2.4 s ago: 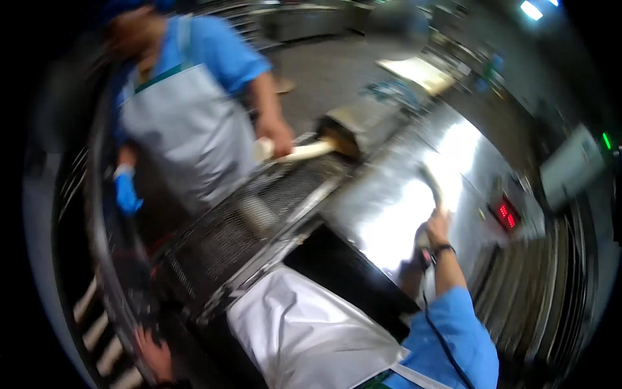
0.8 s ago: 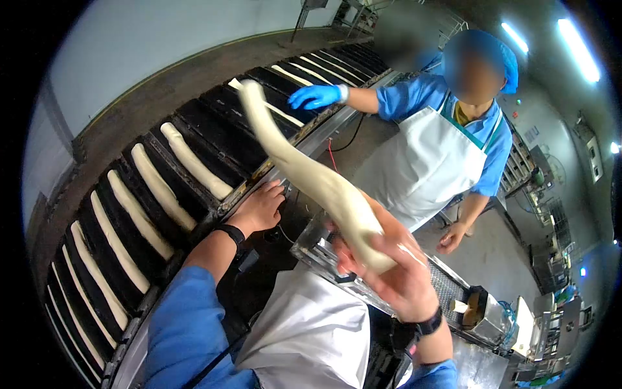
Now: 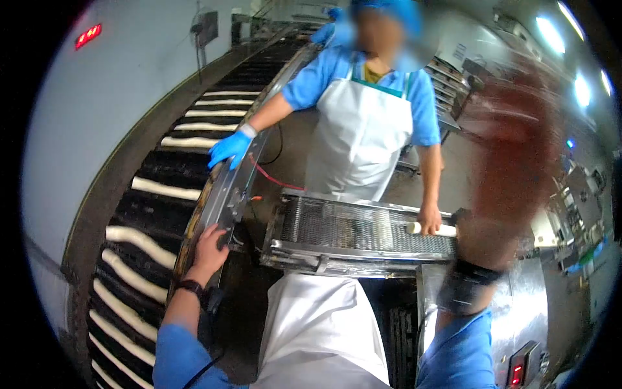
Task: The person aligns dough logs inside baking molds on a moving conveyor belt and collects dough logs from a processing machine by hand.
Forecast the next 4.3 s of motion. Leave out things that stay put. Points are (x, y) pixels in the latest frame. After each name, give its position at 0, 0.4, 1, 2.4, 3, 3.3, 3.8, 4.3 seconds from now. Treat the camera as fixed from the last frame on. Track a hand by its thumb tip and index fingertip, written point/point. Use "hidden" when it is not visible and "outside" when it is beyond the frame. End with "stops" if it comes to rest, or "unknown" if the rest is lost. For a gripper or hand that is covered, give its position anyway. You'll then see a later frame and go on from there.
long pale dough log: (142, 243) (123, 240) (129, 255) (114, 283) (95, 245) (83, 218) (107, 193) (107, 193)
long pale dough log: hidden hidden hidden (435, 216) (328, 149) (119, 151) (102, 212) (136, 184)
left hand: (222, 247)/(221, 234) (143, 219)/(127, 212) (124, 239)/(125, 248) (123, 297)/(112, 289) (105, 276)/(102, 276) (85, 245)/(87, 252) (135, 215)/(121, 211) (151, 176)/(144, 160)
right hand: (498, 166)/(499, 141) (592, 172)/(585, 156) (459, 206)/(465, 206) (412, 225)/(410, 216) (333, 143)/(340, 126) (194, 170)/(165, 144) (297, 140)/(286, 129) (347, 174)/(343, 166)

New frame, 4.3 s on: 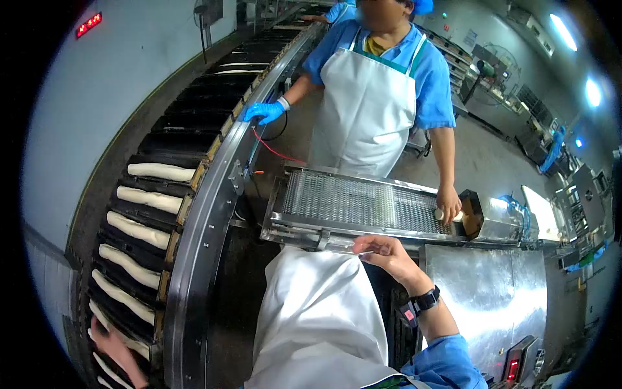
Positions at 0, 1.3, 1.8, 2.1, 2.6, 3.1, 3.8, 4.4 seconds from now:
left hand: (126, 314)/(110, 300) (223, 217)/(222, 204) (222, 217)/(220, 204) (222, 215)/(222, 203) (211, 205)/(211, 194) (196, 193)/(197, 183) (186, 193)/(187, 182) (204, 193)/(207, 183)
right hand: (367, 258)/(358, 243) (424, 247)/(449, 243) (483, 172)/(505, 162) (514, 121)/(550, 108) (561, 151)/(604, 147) (488, 50)/(525, 54) unknown

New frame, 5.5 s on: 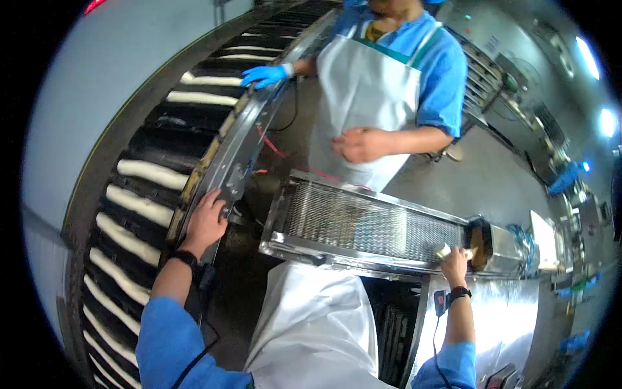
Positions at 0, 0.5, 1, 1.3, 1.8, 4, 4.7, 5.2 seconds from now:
long pale dough log: (455, 253) (433, 254) (419, 251) (414, 259) (488, 294) hidden (474, 321) (356, 260)
right hand: (446, 262)/(451, 254) (430, 256)/(430, 244) (418, 259)/(427, 249) (417, 268)/(423, 260) (494, 295)/(485, 291) unknown

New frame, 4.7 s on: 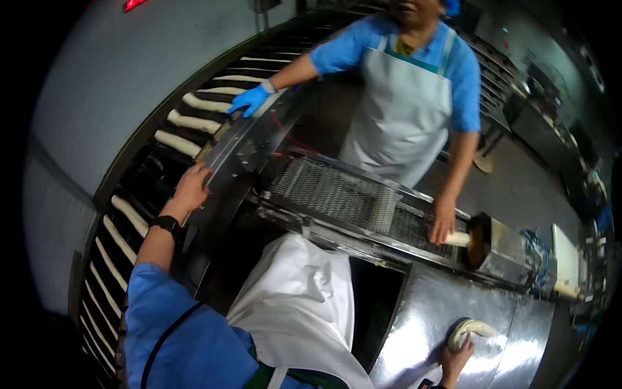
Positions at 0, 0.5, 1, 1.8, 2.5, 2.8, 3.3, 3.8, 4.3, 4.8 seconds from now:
long pale dough log: (466, 329) (237, 205) (121, 166) (104, 180) (104, 180) (104, 180) (104, 180) hidden hidden hidden
long pale dough log: (457, 238) (457, 238) (457, 238) (164, 132) (123, 192) (122, 201) (117, 170) hidden hidden hidden
left hand: (202, 189)/(209, 171) (147, 181)/(142, 181) (141, 174)/(142, 180) (180, 164)/(178, 155) (129, 205)/(124, 202) (129, 215)/(126, 210) (221, 134)/(227, 124) (247, 135)/(257, 126) stops
right hand: (450, 348)/(467, 337) (268, 256)/(269, 224) (182, 200)/(180, 185) (374, 210)/(375, 203) (338, 175)/(338, 168) (342, 186)/(341, 179) (360, 196)/(362, 187) (395, 255)/(430, 254) (407, 231)/(440, 245) (408, 234)/(438, 247)

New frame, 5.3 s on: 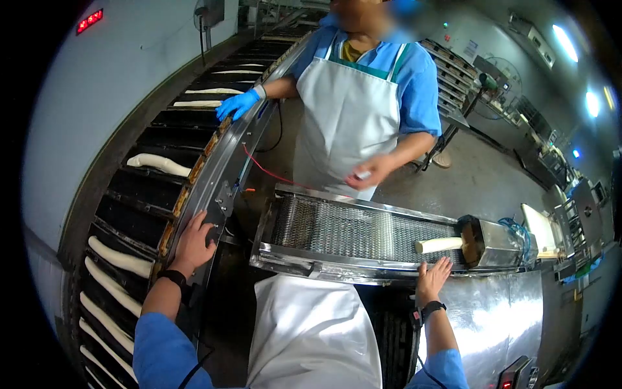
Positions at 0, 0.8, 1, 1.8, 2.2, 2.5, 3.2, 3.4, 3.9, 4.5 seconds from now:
long pale dough log: (439, 245) (424, 254) (385, 238) (120, 246) (111, 244) (116, 251) (116, 240) stops
long pale dough log: hidden hidden hidden hidden hidden hidden hidden hidden (465, 251) (448, 257)
left hand: (210, 241)/(209, 226) (209, 240)/(207, 223) (208, 239)/(207, 221) (205, 241)/(204, 225) (155, 247)/(143, 232) (157, 246)/(149, 252) (169, 232)/(162, 249) (170, 226)/(163, 243) (166, 222)/(159, 238) (160, 237)/(155, 252)
right hand: (425, 262)/(445, 257) (400, 257)/(406, 243) (399, 214)/(406, 199) (387, 282)/(393, 256) (428, 290)/(445, 280) (431, 277)/(451, 273) (447, 270)/(458, 263) (448, 264)/(459, 257) (453, 259)/(465, 247) (452, 259)/(452, 254)

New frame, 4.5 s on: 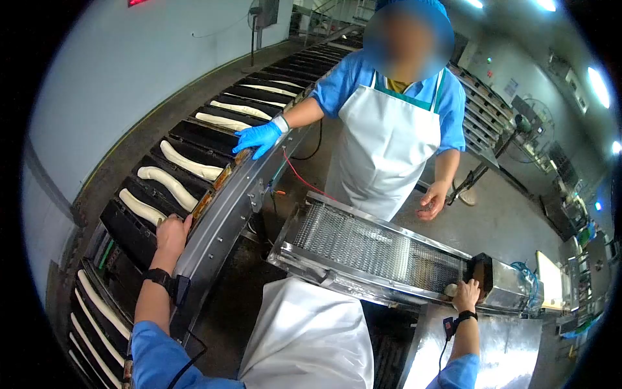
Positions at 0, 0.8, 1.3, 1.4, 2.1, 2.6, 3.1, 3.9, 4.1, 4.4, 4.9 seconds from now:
long pale dough log: (455, 290) (78, 243) (124, 231) (122, 231) (130, 229) (130, 229) (130, 229) (130, 229) (130, 229) (130, 229) hidden
left hand: (189, 217)/(179, 229) (119, 221)/(122, 214) (130, 235)/(123, 226) (124, 229)/(123, 224) (216, 223)/(227, 208) (232, 223)/(237, 208) (231, 218)/(235, 205) (234, 217)/(237, 205) (234, 217)/(237, 205) stops
right hand: (458, 292)/(460, 288) (214, 298)/(187, 222) (353, 285)/(349, 264) (378, 293)/(377, 276) (424, 321)/(445, 315) (427, 302)/(450, 305) (429, 301)/(442, 307) (430, 300)/(439, 306) (431, 300)/(440, 305) (431, 300)/(442, 305) (432, 300)/(449, 298)

